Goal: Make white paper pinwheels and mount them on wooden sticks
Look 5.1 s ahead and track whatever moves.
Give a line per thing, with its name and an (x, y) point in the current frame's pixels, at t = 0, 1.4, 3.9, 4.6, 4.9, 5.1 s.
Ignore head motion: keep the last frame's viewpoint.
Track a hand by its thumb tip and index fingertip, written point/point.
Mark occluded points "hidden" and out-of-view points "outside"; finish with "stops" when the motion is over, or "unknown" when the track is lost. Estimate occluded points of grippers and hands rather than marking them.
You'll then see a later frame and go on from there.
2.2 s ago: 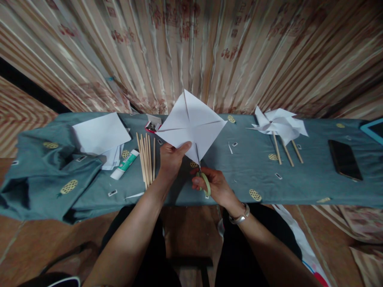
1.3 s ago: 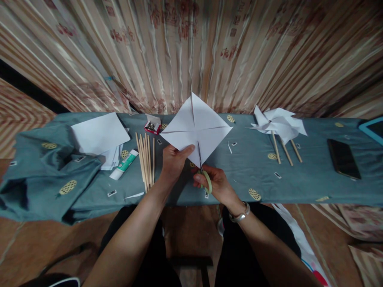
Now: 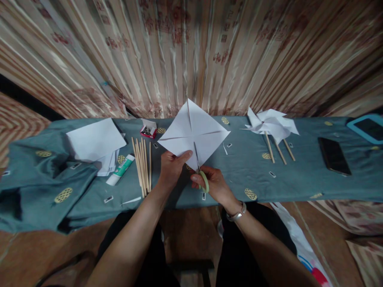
white paper square with diagonal cuts: (193, 135) (186, 138) (195, 160) (193, 157) stops
green-handled scissors: (201, 175) (200, 181) (241, 157) stops
left hand: (193, 152)/(189, 152) (190, 152)/(185, 148) (195, 195)/(199, 188) (192, 176)/(195, 164) (191, 171)/(196, 162) (188, 170)/(194, 161)
right hand: (188, 177)/(193, 180) (187, 185)/(189, 186) (212, 158)/(212, 153) (202, 165)/(199, 156) (201, 159)/(199, 151) (197, 158)/(195, 146)

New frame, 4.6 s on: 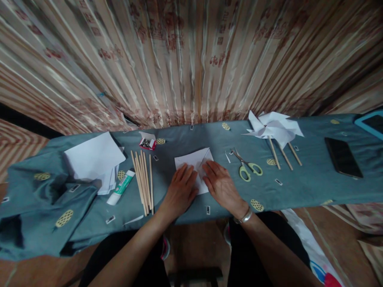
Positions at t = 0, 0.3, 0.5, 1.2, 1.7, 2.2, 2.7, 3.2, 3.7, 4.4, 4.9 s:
left hand: (195, 188)/(198, 175) (193, 183)/(198, 173) (191, 182)/(197, 172) (193, 185)/(194, 171) (183, 181)/(187, 169) (185, 179)/(186, 168) (179, 170)/(177, 161) (186, 177)/(187, 167) (185, 177)/(185, 166) (180, 171)/(180, 162) (178, 169)/(175, 158)
right hand: (205, 177)/(202, 166) (204, 171)/(201, 161) (199, 170)/(196, 156) (197, 170)/(197, 158) (199, 177)/(191, 168) (198, 178)/(188, 170) (197, 177)/(188, 171) (197, 178)/(189, 170) stops

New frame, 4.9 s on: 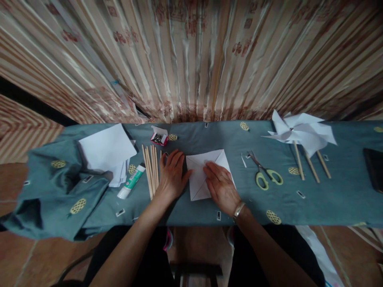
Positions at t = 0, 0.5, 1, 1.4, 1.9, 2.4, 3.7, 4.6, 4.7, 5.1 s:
green and white glue stick: (133, 180) (133, 180) (133, 180) (133, 180) (130, 189) hidden (235, 169) (224, 168) (223, 168) (221, 165)
white glue stick cap: (124, 193) (124, 193) (124, 193) (124, 193) (125, 193) hidden (222, 174) (168, 178) stops
left hand: (190, 169)/(187, 156) (219, 196)/(221, 177) (226, 204)/(231, 183) (241, 216)/(246, 190) (213, 211)/(222, 185) (197, 200)/(195, 174) (184, 178)/(189, 169) (214, 198)/(215, 180) stops
right hand: (208, 180)/(201, 168) (210, 185)/(205, 170) (200, 184)/(198, 178) unknown

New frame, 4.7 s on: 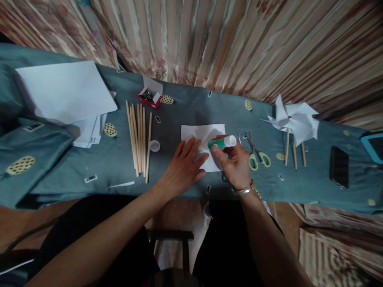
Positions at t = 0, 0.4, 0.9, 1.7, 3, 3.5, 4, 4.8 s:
green and white glue stick: (220, 143) (218, 140) (216, 139) (212, 142) (218, 142) (218, 139) (216, 139) (250, 136)
right hand: (212, 148)/(215, 141) (209, 146)/(212, 143) (207, 145)/(211, 146) (204, 147)/(209, 148) (210, 148)/(214, 148) (209, 145)/(213, 145) (207, 144)/(211, 145) (241, 137)/(239, 139)

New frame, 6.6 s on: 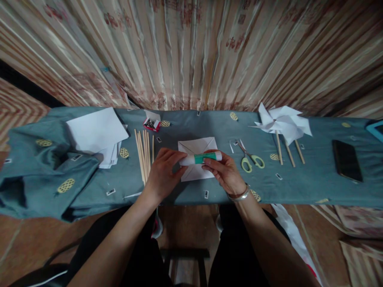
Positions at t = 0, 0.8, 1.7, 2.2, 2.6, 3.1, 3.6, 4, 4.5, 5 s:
green and white glue stick: (203, 158) (192, 166) (129, 158) stops
white glue stick cap: (187, 160) (178, 169) (121, 170) stops
left hand: (185, 164)/(187, 157) (184, 171)/(185, 165) (175, 177)/(175, 169) (202, 178)/(202, 178) (192, 179)/(194, 182) (197, 186)/(201, 175) (197, 187)/(202, 180) stops
right hand: (205, 160)/(207, 154) (195, 168)/(193, 160) (219, 165)/(210, 160) (224, 166)/(212, 161) (217, 180)/(210, 169) (204, 170)/(202, 170) (201, 167)/(200, 168) stops

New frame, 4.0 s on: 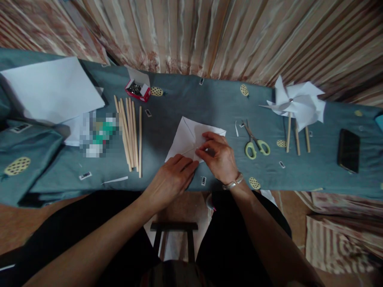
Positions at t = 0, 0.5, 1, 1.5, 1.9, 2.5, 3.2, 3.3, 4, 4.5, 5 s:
white paper square with diagonal cuts: (194, 143) (194, 143) (194, 143) (195, 143) (195, 144) (194, 144) (191, 142) (191, 142) (190, 142) (190, 142) (197, 150)
left hand: (194, 173)/(199, 165) (193, 174)/(200, 166) (193, 174)/(199, 166) (193, 174)/(199, 166) (194, 175)/(199, 166) (193, 171)/(198, 165) (170, 154)/(181, 152) (168, 151)/(179, 150) (196, 167)/(193, 167) (193, 168)/(193, 170) (195, 180)/(193, 181)
right hand: (198, 150)/(198, 152) (198, 150)/(199, 151) (199, 151)/(200, 151) (201, 151)/(198, 149) (201, 152)/(196, 150) (207, 152)/(196, 147) (220, 137)/(217, 129) (218, 141)/(216, 134) (220, 146)/(215, 145) (222, 152)/(213, 145) (209, 163)/(208, 162)

